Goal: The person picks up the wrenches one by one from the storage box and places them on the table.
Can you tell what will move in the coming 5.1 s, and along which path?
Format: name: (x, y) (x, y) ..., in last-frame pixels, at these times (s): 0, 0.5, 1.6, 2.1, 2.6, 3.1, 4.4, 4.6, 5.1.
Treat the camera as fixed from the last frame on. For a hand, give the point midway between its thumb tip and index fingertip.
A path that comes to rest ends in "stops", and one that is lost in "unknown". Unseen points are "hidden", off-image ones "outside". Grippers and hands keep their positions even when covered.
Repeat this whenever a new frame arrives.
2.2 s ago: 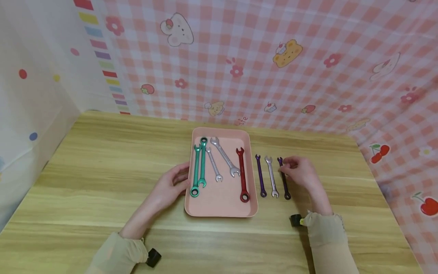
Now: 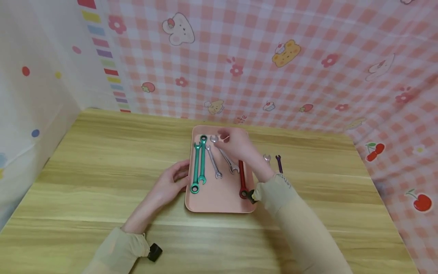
large silver open-end wrench: (224, 155) (224, 155) (224, 155) (225, 156) (224, 157) (225, 152) (262, 161) (270, 160) (290, 160)
right hand: (215, 137) (215, 142) (218, 153) (216, 153) (216, 150) (218, 144) (258, 149) (266, 148) (284, 149)

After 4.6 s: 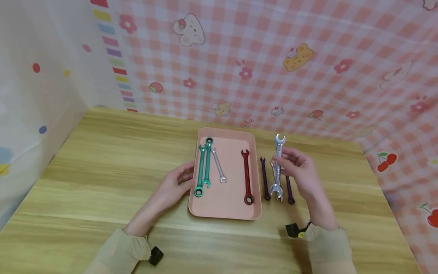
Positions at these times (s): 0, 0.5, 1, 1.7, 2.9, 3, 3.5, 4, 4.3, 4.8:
large silver open-end wrench: (278, 166) (299, 166) (304, 168) (307, 169) (303, 182) (303, 182) (302, 182) stops
right hand: (274, 153) (293, 155) (299, 157) (301, 158) (296, 170) stops

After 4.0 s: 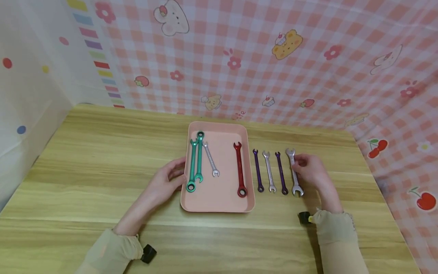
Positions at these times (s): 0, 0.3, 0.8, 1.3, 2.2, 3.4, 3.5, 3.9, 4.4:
right hand: (288, 162) (289, 162) (288, 162) (289, 158) (279, 147) (239, 141) (234, 140) (222, 141) (205, 143)

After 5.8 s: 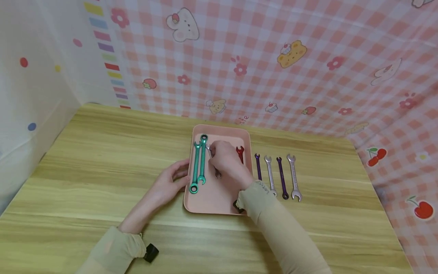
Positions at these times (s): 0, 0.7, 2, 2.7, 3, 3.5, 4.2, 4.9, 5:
small silver open-end wrench: (214, 161) (215, 161) (216, 159) (224, 150) (244, 147) (272, 153) (308, 158) (318, 172) (316, 175)
right hand: (211, 158) (211, 154) (211, 155) (218, 144) (240, 139) (266, 144) (301, 149) (309, 163) (307, 165)

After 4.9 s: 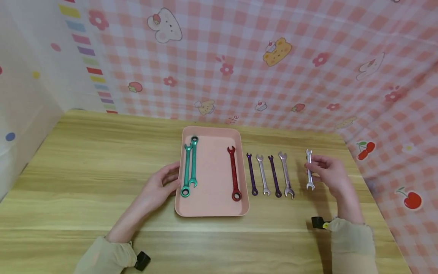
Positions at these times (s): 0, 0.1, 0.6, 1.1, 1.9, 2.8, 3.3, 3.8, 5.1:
small silver open-end wrench: (309, 169) (307, 172) (300, 175) stops
right hand: (300, 160) (299, 162) (292, 166) (291, 167) (292, 165) (258, 145) (242, 143) (229, 143) (203, 148)

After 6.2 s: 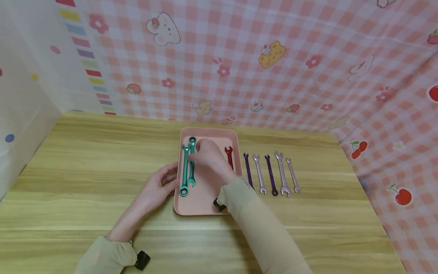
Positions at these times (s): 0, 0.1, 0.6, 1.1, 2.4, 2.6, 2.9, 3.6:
teal ratchet combination wrench: (192, 161) (192, 161) (196, 161) (199, 160) (208, 148) (216, 149) (228, 153) (245, 159)
right hand: (192, 153) (192, 153) (195, 150) (194, 152) (202, 136) (211, 137) (224, 141) (242, 150)

